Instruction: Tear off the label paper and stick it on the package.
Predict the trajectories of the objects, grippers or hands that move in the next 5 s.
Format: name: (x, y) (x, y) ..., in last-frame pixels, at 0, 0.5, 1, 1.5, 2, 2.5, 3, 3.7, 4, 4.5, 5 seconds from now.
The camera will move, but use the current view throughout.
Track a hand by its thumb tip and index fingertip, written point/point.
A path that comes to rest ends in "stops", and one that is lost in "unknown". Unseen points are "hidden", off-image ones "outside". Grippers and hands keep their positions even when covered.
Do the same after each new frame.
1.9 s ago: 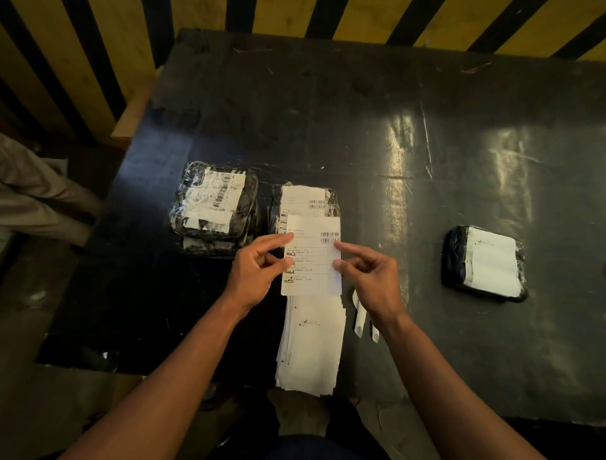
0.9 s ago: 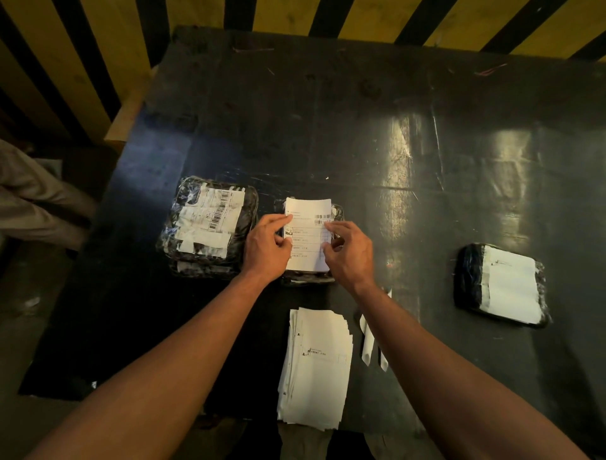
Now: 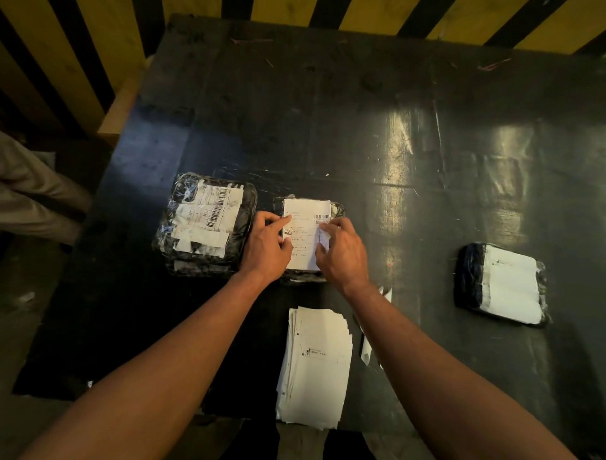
left hand: (286, 240)/(285, 213) (288, 249)/(286, 221) (291, 248)/(288, 216) (290, 249)/(285, 216) (289, 250)/(286, 217) (290, 250)/(287, 217) (292, 249)/(288, 217) (292, 299)/(287, 259) (304, 274)/(300, 239) (305, 258)/(302, 223) (302, 237)/(300, 204)
right hand: (317, 243)/(325, 221) (320, 249)/(327, 225) (303, 239)/(311, 201) (316, 237)/(314, 205) (324, 243)/(326, 217) (330, 266)/(325, 241) (328, 284)/(328, 254) (320, 253)/(319, 225) stops

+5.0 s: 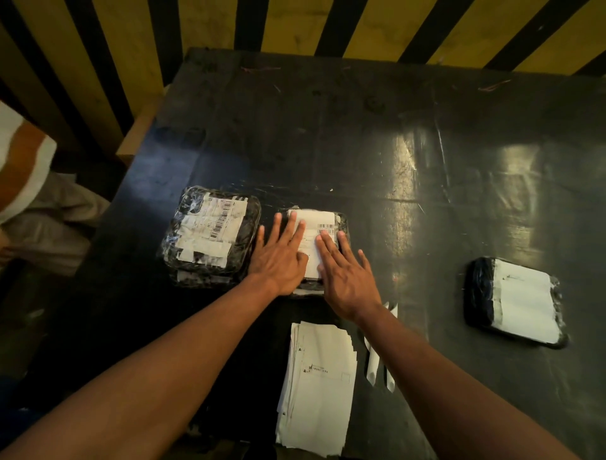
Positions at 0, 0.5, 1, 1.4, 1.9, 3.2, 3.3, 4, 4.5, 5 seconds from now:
white shipping label with barcodes: (312, 243) (311, 244) (311, 242) (341, 240) (511, 288) (566, 312) stops
black plastic-wrapped package: (313, 246) (311, 247) (311, 244) (339, 241) (500, 287) (562, 316) stops
mostly blank white label: (320, 381) (320, 381) (320, 381) (320, 381) (320, 381) (320, 381) (320, 381) (332, 397) (355, 371) (352, 357)
left hand: (304, 250)/(302, 217) (303, 258)/(290, 220) (310, 256)/(289, 219) (333, 267)/(314, 214) (481, 316)/(470, 253) (299, 375)/(295, 347) (289, 384)/(286, 356) (296, 395)/(299, 357) (322, 372)/(318, 331) (330, 360)/(335, 313)
right hand: (322, 263)/(322, 235) (319, 262)/(332, 231) (315, 260)/(334, 226) (348, 265)/(370, 220) (506, 315)/(534, 270) (368, 388)/(374, 372) (348, 388)/(364, 382) (354, 384)/(360, 392) (374, 366)/(377, 370) (383, 360)/(391, 323)

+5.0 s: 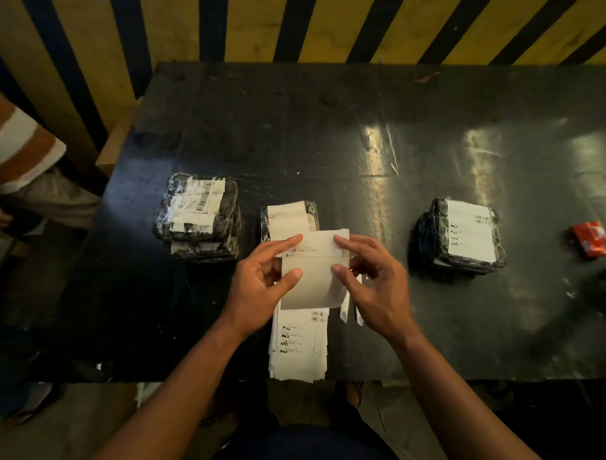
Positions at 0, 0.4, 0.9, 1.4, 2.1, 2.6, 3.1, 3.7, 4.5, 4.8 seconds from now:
mostly blank white label: (314, 269) (309, 254) (311, 251) (329, 242) (364, 279) (350, 262) (322, 227) (286, 243) (284, 276) (302, 282)
white label backing paper: hidden hidden hidden hidden hidden hidden (352, 263) (353, 248) (354, 277) (365, 272)
left hand: (298, 272)/(298, 239) (287, 263)/(287, 216) (288, 259)/(290, 214) (303, 245)/(300, 209) (343, 233)/(340, 212) (320, 224)/(322, 206) (305, 226)/(300, 203) (254, 243)/(246, 224) (279, 270)/(276, 254) (290, 268)/(287, 252)
right hand: (335, 266)/(338, 239) (364, 233)/(364, 209) (373, 217)/(368, 205) (373, 214)/(377, 204) (354, 223)/(366, 213) (344, 225)/(350, 216) (356, 222)/(358, 205) (387, 249)/(392, 235) (365, 273)/(363, 266) (354, 283)/(352, 268)

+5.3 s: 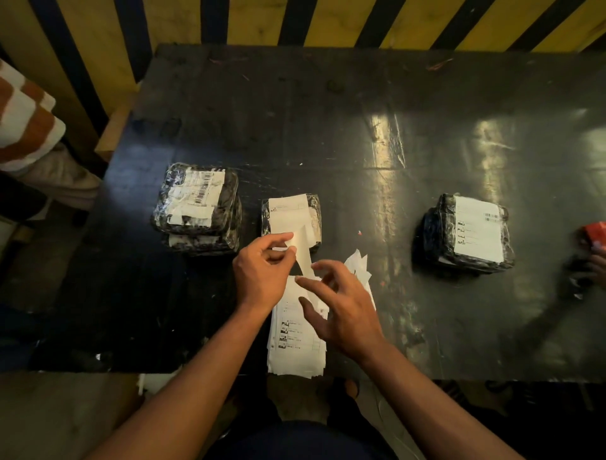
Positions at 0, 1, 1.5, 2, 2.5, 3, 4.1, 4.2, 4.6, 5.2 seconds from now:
mostly blank white label: (300, 252) (317, 270) (306, 273) (299, 237) (291, 223) stops
left hand: (292, 248)/(289, 232) (286, 268)/(288, 247) (285, 276)/(284, 256) (280, 241)/(279, 223) (275, 226)/(273, 208) (274, 225)/(272, 206) (277, 232)/(278, 208) (276, 231)/(278, 208) (275, 231)/(278, 208) (275, 237)/(279, 212)
right hand: (302, 298)/(301, 276) (342, 268)/(343, 248) (325, 276)/(330, 258) (316, 235)/(318, 222) (302, 220)/(307, 209) (301, 220)/(306, 209) (291, 235)/(285, 198) (291, 235)/(287, 197) (296, 229)/(297, 198) (297, 235)/(292, 216)

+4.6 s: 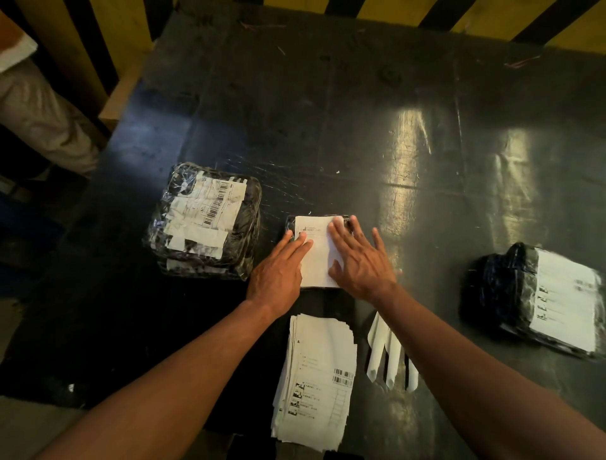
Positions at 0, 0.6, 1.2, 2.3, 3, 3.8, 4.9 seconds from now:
left hand: (300, 261)/(307, 231) (299, 267)/(308, 237) (297, 273)/(300, 244) (297, 272)/(300, 242) (293, 319)/(294, 277) (328, 289)/(327, 246) (331, 252)/(332, 221)
right hand: (327, 260)/(332, 221) (328, 272)/(323, 243) (329, 287)/(325, 259) (347, 287)/(342, 266) (340, 286)/(336, 251) stops

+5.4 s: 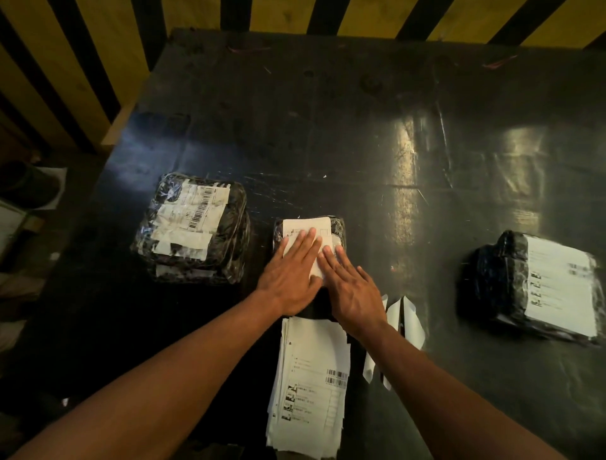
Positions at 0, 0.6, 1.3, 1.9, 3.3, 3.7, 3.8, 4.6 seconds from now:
mostly blank white label: (307, 251) (307, 252) (307, 252) (306, 253) (309, 261) (308, 265) (309, 265) (543, 278)
black plastic-wrapped package with white patch: (309, 252) (309, 252) (309, 252) (309, 252) (311, 262) (309, 266) (310, 265) (536, 278)
left hand: (319, 270)/(317, 232) (329, 266)/(327, 230) (297, 273)/(287, 235) (294, 276)/(287, 234) (297, 270)/(286, 234) (297, 282)/(285, 245) (299, 283)/(285, 244) (520, 302)/(515, 240)
right hand: (327, 284)/(324, 251) (326, 289)/(322, 252) (300, 281)/(293, 237) (311, 267)/(318, 235) (317, 265)/(337, 228) (316, 279)/(330, 245) (316, 281)/(330, 246) (556, 304)/(586, 265)

